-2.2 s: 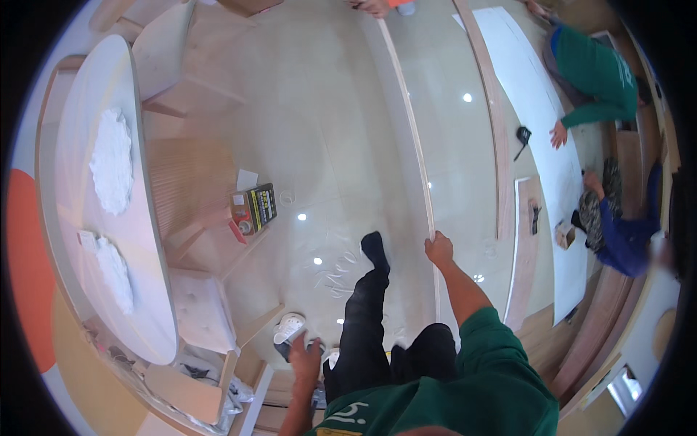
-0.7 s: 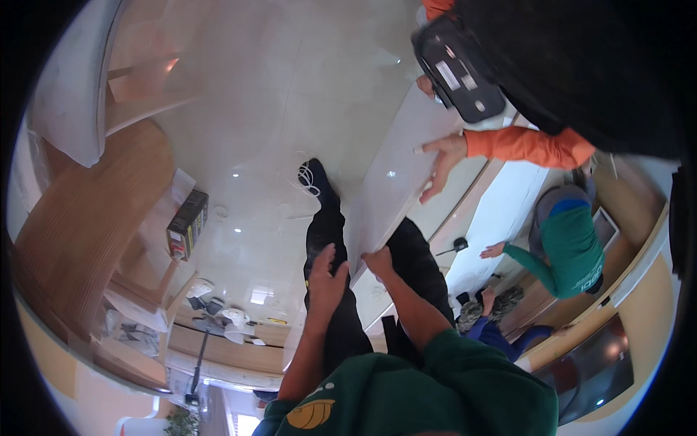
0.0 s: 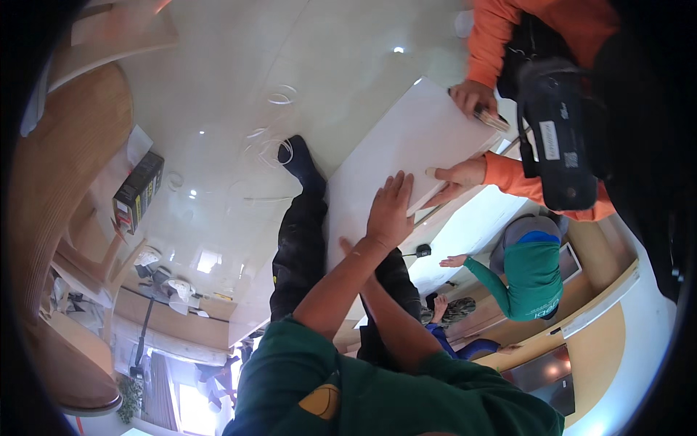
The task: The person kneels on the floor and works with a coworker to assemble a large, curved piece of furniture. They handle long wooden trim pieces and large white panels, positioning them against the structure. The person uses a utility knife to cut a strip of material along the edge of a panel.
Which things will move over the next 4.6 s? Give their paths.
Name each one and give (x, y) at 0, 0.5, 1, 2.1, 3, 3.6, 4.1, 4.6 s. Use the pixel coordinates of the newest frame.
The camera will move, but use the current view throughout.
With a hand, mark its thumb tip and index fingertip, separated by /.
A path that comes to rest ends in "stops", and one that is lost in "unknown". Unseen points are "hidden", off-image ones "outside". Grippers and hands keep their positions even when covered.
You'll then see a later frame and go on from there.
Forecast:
long white-faced wooden panel: (351, 213) (350, 211) (350, 212) (349, 205) (348, 202) (344, 199) (349, 191) (345, 191)
left hand: (408, 210)/(407, 174) (408, 208)/(412, 170) (412, 209)/(414, 170) (405, 206)/(408, 167) (402, 201)/(405, 165) (399, 200)/(402, 163) (396, 200)/(400, 164) unknown
right hand: (340, 247)/(346, 236) (351, 238)/(356, 228) (351, 241)/(355, 232) (347, 235)/(349, 227) (344, 234)/(345, 228) (343, 228)/(342, 222) (343, 221)/(342, 215) (344, 221)/(342, 216)

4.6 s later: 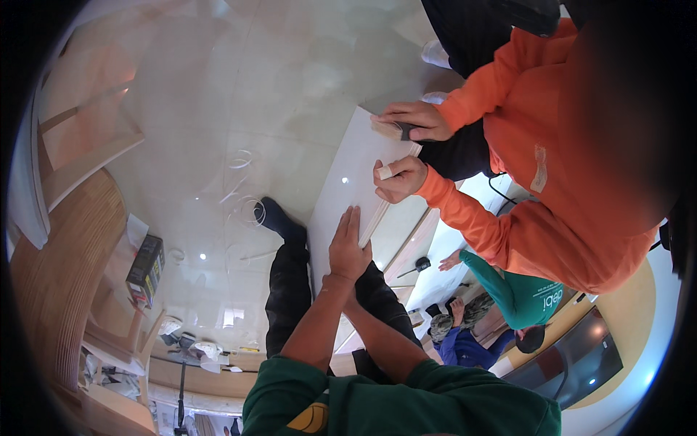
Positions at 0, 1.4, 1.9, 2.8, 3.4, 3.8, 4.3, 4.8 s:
long white-faced wooden panel: (322, 240) (322, 240) (334, 213) (346, 207) (336, 216) (335, 215) (338, 221) (344, 256)
right hand: (327, 266)/(325, 263) (326, 272)/(322, 270) (336, 273)/(332, 272) (355, 315)/(370, 300) (344, 311)/(357, 306) stops

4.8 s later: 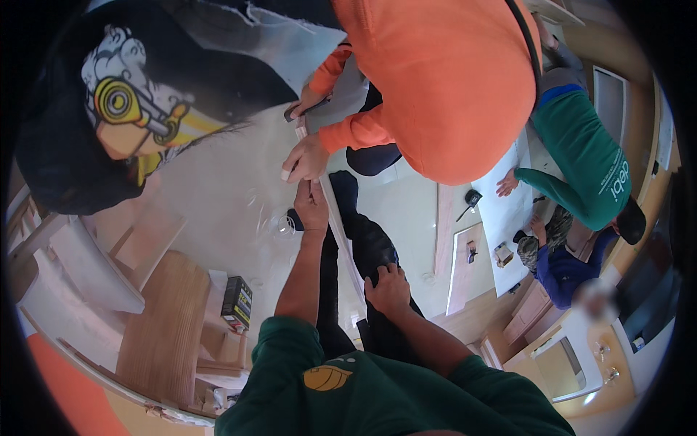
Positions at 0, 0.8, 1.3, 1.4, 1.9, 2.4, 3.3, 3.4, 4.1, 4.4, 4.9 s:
long white-faced wooden panel: (340, 234) (341, 240) (341, 241) (343, 239) (351, 253) (350, 260) (347, 263) (349, 262) (343, 264) (350, 261) (350, 249)
left hand: (316, 184)/(312, 177) (320, 191)/(313, 179) (326, 201)/(317, 191) (331, 199)/(319, 188) (334, 180)/(320, 172) (334, 182)/(319, 174) (332, 186)/(317, 176) (332, 185)/(317, 176) (335, 185)/(315, 176) (333, 284)/(318, 273) (333, 313)/(316, 305)
right hand: (369, 281)/(381, 273) (370, 279)/(382, 272) (371, 277)/(383, 270) (372, 277)/(384, 270) (377, 275)/(387, 267) (378, 276)/(388, 268) (377, 277)/(386, 269) (377, 277)/(387, 269) (360, 265)/(373, 242) (337, 231)/(344, 220) (339, 224)/(346, 216)

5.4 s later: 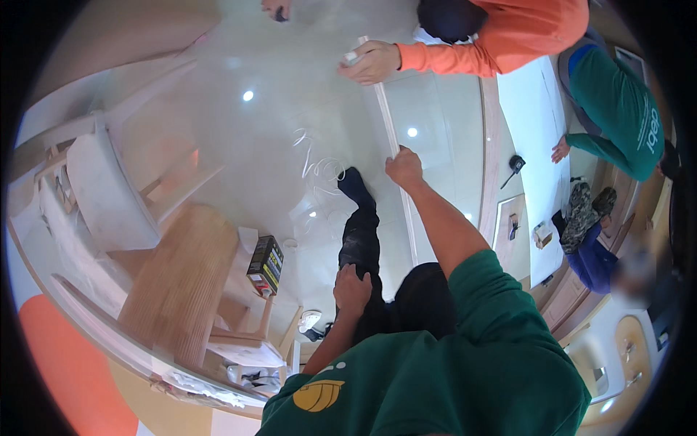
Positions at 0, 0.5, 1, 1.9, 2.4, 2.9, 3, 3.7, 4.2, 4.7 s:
long white-faced wooden panel: (406, 207) (404, 214) (408, 241) (421, 278) (402, 223) (401, 229) (396, 222) (404, 247) (412, 248) (418, 263)
left hand: (366, 277)/(351, 268) (349, 281)/(335, 271) (372, 283)/(367, 272) (406, 242)/(408, 242) (398, 245)/(397, 242) (397, 249)/(397, 243) (398, 249)/(398, 243) (378, 208)/(380, 207) (387, 209)/(391, 209) (410, 251)/(415, 247)
right hand: (387, 162)/(397, 156) (399, 209)/(404, 198) (421, 277)/(427, 273) (412, 285)/(416, 277) (420, 375)/(416, 378) (412, 327)/(428, 316) (413, 321)/(423, 311) (407, 299)/(405, 297) (409, 277)/(408, 273) (480, 352)/(483, 347)

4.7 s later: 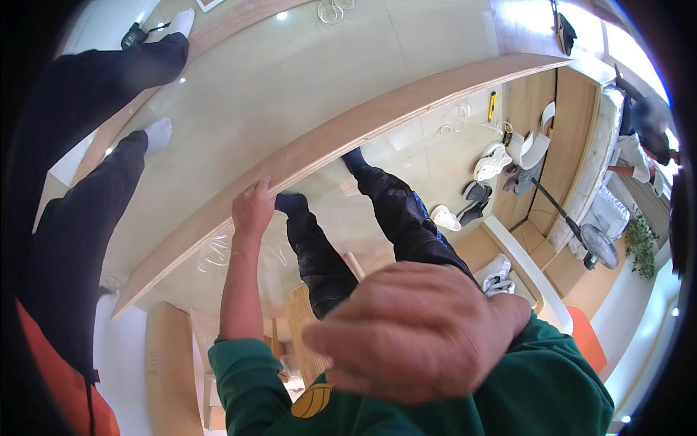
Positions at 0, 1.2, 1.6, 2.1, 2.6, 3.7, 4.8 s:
long white-faced wooden panel: (310, 153) (359, 123) (359, 134) (345, 148) (344, 144) (358, 138) (349, 138)
left hand: (272, 193)/(267, 181) (270, 190)/(260, 181) (271, 207)/(267, 195) (277, 211)/(276, 204) (279, 213)/(279, 203) (278, 210)/(276, 204) (275, 211)/(273, 200)
right hand: (338, 362)/(328, 338) (389, 251)/(398, 237) (394, 249)/(399, 238) (395, 243)/(403, 229) stops

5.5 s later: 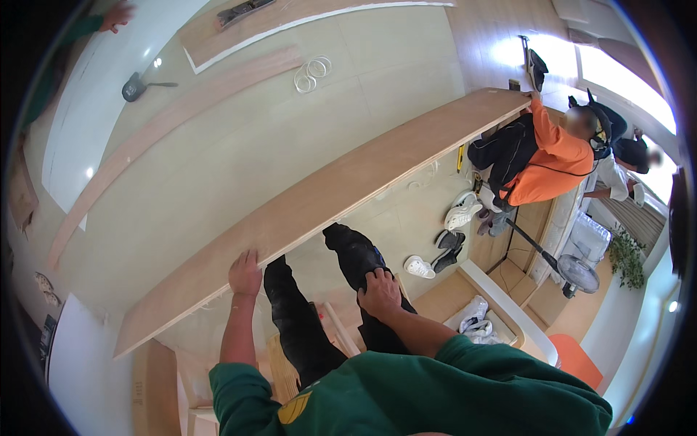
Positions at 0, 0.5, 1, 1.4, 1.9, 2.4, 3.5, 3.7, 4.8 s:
long white-faced wooden panel: (310, 202) (310, 201) (313, 203) (310, 203) (259, 237) (284, 231) (316, 206) (317, 201) (311, 204)
long narrow plywood strip: (150, 133) (150, 133) (150, 133) (150, 133) (150, 133) (206, 127) (277, 127) stops
left hand: (253, 262)/(253, 252) (254, 263)/(254, 251) (253, 262)/(253, 253) (251, 267)/(251, 255) (264, 261)/(259, 254) (256, 273)/(254, 262) (251, 270)/(249, 258) (251, 269)/(250, 258) (243, 278)/(244, 263)
right hand: (363, 291)/(369, 281) (364, 289)/(371, 279) (365, 289)/(372, 277) (365, 287)/(372, 275) (251, 184)/(244, 167) (203, 134)/(192, 118) (337, 226)/(328, 212) (344, 212)/(340, 205) (342, 218)/(337, 209)

